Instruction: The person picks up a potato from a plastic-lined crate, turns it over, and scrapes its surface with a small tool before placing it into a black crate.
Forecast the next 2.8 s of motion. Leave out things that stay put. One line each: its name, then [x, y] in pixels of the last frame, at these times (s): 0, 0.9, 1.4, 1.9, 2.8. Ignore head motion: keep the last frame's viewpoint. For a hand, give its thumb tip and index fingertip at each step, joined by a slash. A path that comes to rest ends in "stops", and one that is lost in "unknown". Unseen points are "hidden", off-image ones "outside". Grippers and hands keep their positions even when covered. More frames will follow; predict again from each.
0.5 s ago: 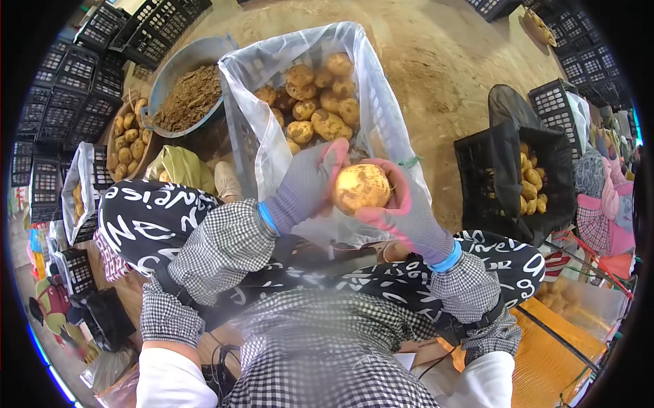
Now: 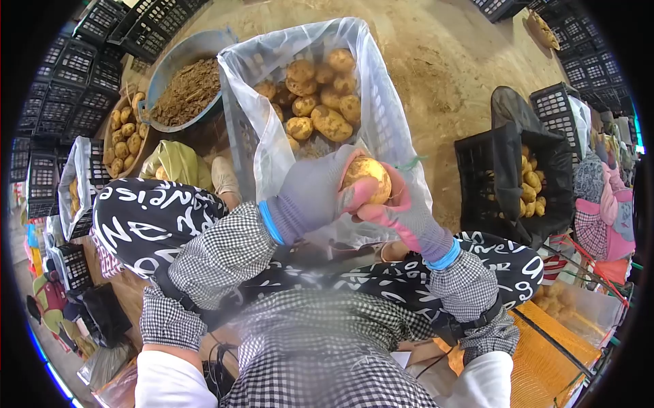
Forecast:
round yellow potato: [367, 183] [369, 186] [378, 180] [368, 161] [368, 170]
left hand: [374, 189]/[360, 158] [365, 186]/[355, 164] [359, 156]/[374, 173] [358, 188]/[362, 127] [372, 197]/[362, 138]
right hand: [365, 212]/[359, 165] [356, 219]/[370, 160] [368, 191]/[383, 150] [377, 171]/[380, 139] [391, 170]/[383, 157]

